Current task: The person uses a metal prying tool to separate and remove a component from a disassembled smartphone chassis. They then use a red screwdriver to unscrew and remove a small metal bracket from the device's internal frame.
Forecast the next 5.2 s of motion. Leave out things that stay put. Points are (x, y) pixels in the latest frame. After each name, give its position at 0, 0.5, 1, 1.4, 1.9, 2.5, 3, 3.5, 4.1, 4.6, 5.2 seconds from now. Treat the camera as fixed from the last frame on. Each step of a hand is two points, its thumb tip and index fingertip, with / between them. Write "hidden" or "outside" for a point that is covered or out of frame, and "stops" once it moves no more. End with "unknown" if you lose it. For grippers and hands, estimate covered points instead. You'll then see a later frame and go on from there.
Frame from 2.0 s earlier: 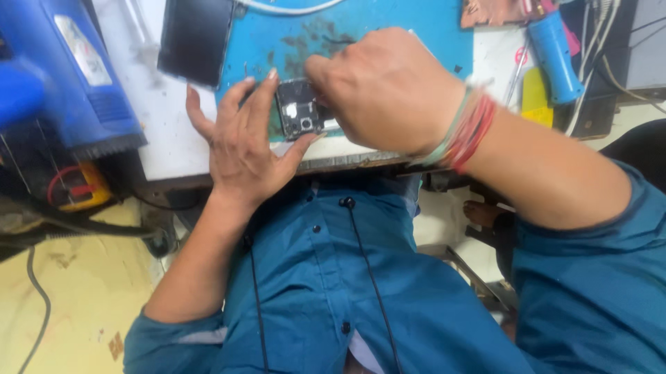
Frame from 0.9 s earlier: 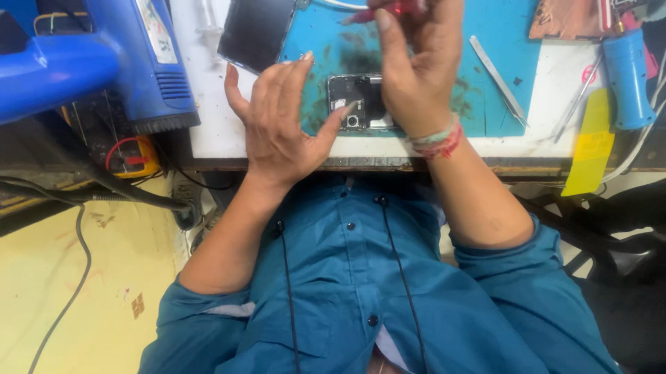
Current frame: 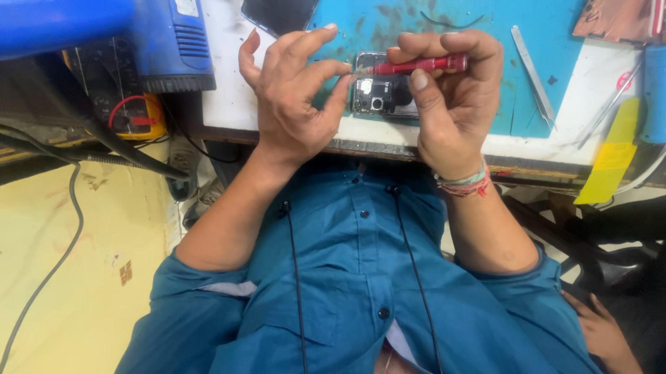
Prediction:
red precision screwdriver: (414, 66) (406, 69) (395, 45) (385, 42) hidden hidden outside (451, 27) (419, 65) (411, 75) (398, 82)
left hand: (351, 81)/(346, 74) (354, 83)/(350, 72) (387, 125)/(341, 16) (383, 123)/(341, 22) (384, 122)/(343, 18) (382, 119)/(345, 17) (384, 120)/(345, 24) (361, 90)/(337, 39) (358, 88)/(350, 83) (354, 89)/(352, 83) (359, 95)/(353, 81)
right hand: (415, 74)/(445, 42) (403, 74)/(432, 32) (400, 45)/(405, 14) (378, 51)/(392, 31) (379, 44)/(408, 36) (370, 42)/(393, 29) outside unknown

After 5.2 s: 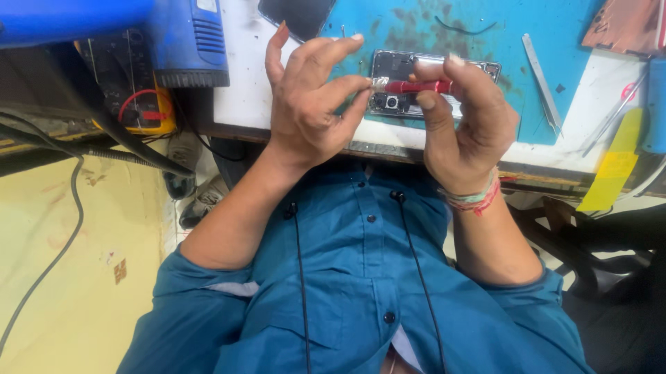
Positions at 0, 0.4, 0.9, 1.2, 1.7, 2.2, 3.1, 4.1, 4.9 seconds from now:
red precision screwdriver: (416, 86) (425, 88) (418, 92) (428, 95) hidden hidden (428, 72) (450, 80) (443, 86)
left hand: (372, 98)/(367, 84) (388, 123)/(379, 57) (389, 122)/(375, 65) (388, 120)/(374, 66) (391, 120)/(373, 62) (388, 119)/(372, 63) (388, 123)/(378, 64) (388, 120)/(375, 83) (376, 99)/(373, 94)
right hand: (426, 90)/(454, 57) (436, 86)/(440, 57) (429, 90)/(431, 65) (407, 92)/(423, 82) (403, 88)/(442, 89) (402, 88)/(440, 92) (428, 73)/(455, 38) (447, 83)/(493, 54) (439, 91)/(488, 66)

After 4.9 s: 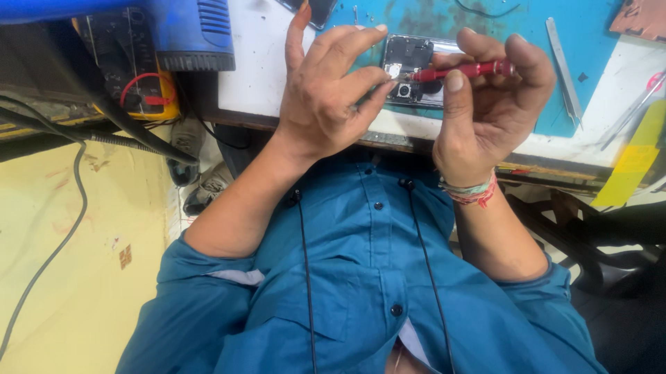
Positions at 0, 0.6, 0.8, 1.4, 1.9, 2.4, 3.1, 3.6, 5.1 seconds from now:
red precision screwdriver: (458, 72) (436, 82) (434, 87) (418, 95) (424, 104) (432, 89) (444, 65) (427, 11) (429, 44)
left hand: (385, 86)/(382, 80) (385, 89)/(382, 81) (401, 111)/(391, 43) (402, 108)/(389, 24) (398, 106)/(391, 24) (392, 102)/(389, 21) (397, 108)/(383, 22) (370, 70)/(356, 13) (369, 66)/(368, 57)
right hand: (454, 77)/(509, 50) (437, 88)/(480, 60) (437, 91)/(469, 58) (422, 97)/(436, 71) (398, 99)/(414, 90) (391, 102)/(431, 97) (419, 79)/(445, 69) (424, 18)/outside (424, 50)/(460, 11)

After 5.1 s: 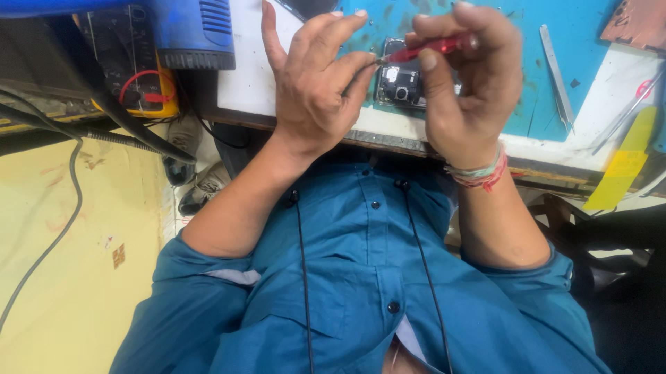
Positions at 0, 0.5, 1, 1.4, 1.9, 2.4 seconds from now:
red precision screwdriver: (429, 48) (451, 57) (424, 78) (405, 90) (405, 89) hidden
left hand: (370, 69)/(370, 60) (397, 115)/(383, 23) (399, 115)/(386, 25) (398, 113)/(386, 25) (398, 113)/(387, 27) (402, 112)/(390, 21)
right hand: (424, 53)/(459, 16) (450, 63)/(483, 22) (416, 79)/(428, 51) (407, 87)/(441, 85) (414, 88)/(434, 76) (404, 79)/(438, 82)

